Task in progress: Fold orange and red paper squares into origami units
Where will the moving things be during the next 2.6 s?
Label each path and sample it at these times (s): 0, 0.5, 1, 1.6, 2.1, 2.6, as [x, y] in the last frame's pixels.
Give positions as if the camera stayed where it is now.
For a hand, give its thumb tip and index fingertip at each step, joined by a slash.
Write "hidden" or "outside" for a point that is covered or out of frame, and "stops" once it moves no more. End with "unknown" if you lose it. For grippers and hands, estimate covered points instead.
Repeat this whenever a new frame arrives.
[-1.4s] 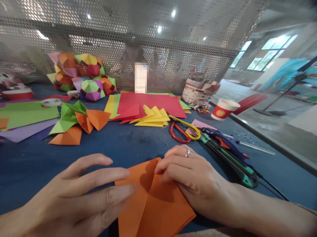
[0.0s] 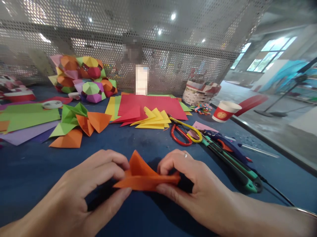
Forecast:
orange paper square: [145, 178] [144, 188] [143, 186] [143, 191] stops
right hand: [154, 185]/[163, 183] [153, 190]/[157, 192] [152, 182]/[163, 191] [153, 178]/[164, 192] [154, 179]/[165, 192] [155, 179]/[169, 186]

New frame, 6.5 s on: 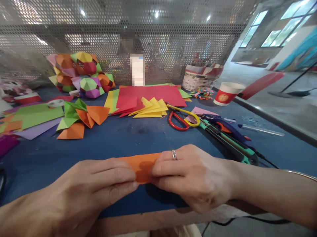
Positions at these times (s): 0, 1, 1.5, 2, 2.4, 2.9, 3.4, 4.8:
orange paper square: [144, 168] [143, 169] [141, 169] [140, 170] [143, 169] [148, 176] [147, 188] [143, 171]
right hand: [167, 186]/[160, 188] [169, 187]/[159, 191] [171, 185]/[160, 192] [171, 186]/[157, 192] [168, 178]/[155, 184] [155, 147]/[147, 146] [173, 161]/[147, 166] [151, 168]/[168, 180]

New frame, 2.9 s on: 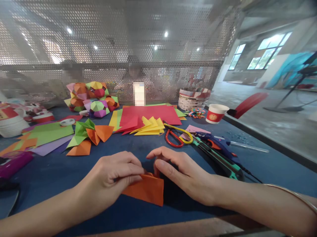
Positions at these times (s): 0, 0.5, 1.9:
orange paper square: [146, 189] [145, 198] [141, 185]
left hand: [137, 172]/[144, 181] [128, 170]/[138, 186] unknown
right hand: [152, 163]/[146, 162] [168, 175]/[145, 178] [149, 182]/[164, 194]

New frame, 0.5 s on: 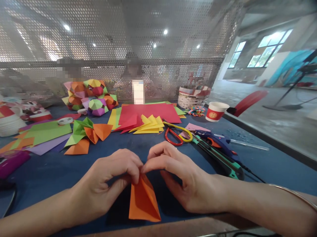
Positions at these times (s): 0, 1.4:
orange paper square: [144, 197] [141, 184]
right hand: [167, 174]/[144, 177] [148, 181]/[163, 193]

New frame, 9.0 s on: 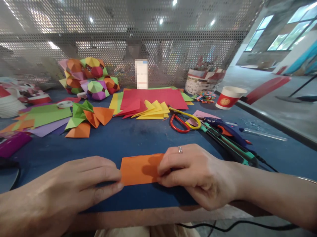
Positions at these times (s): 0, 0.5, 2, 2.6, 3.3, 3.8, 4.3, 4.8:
orange paper square: [145, 169] [143, 170] [118, 153] [116, 149] [119, 157] [112, 157] [109, 153] [111, 149]
left hand: [100, 190]/[129, 190] [106, 162]/[130, 167] [113, 143]/[131, 140] [111, 150]/[137, 140] [112, 161]/[137, 141] [109, 167]/[142, 137] [106, 154]/[141, 129] [112, 159]/[140, 130]
right hand: [181, 178]/[163, 193] [178, 176]/[161, 189] [135, 126]/[129, 135] [143, 135]/[124, 137] [138, 142]/[119, 135] [135, 146]/[111, 133] [139, 144]/[114, 141] [136, 146]/[123, 146]

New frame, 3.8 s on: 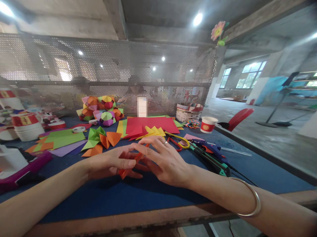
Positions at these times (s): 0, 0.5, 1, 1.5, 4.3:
orange paper square: [132, 164] [131, 161] [131, 158] [132, 154] [139, 169]
left hand: [135, 165]/[149, 151] [134, 157]/[149, 146] [135, 162]/[148, 147] unknown
right hand: [145, 157]/[132, 148] [148, 156]/[134, 152] [147, 157]/[139, 157] [149, 154]/[144, 157] [144, 174]/[149, 173]

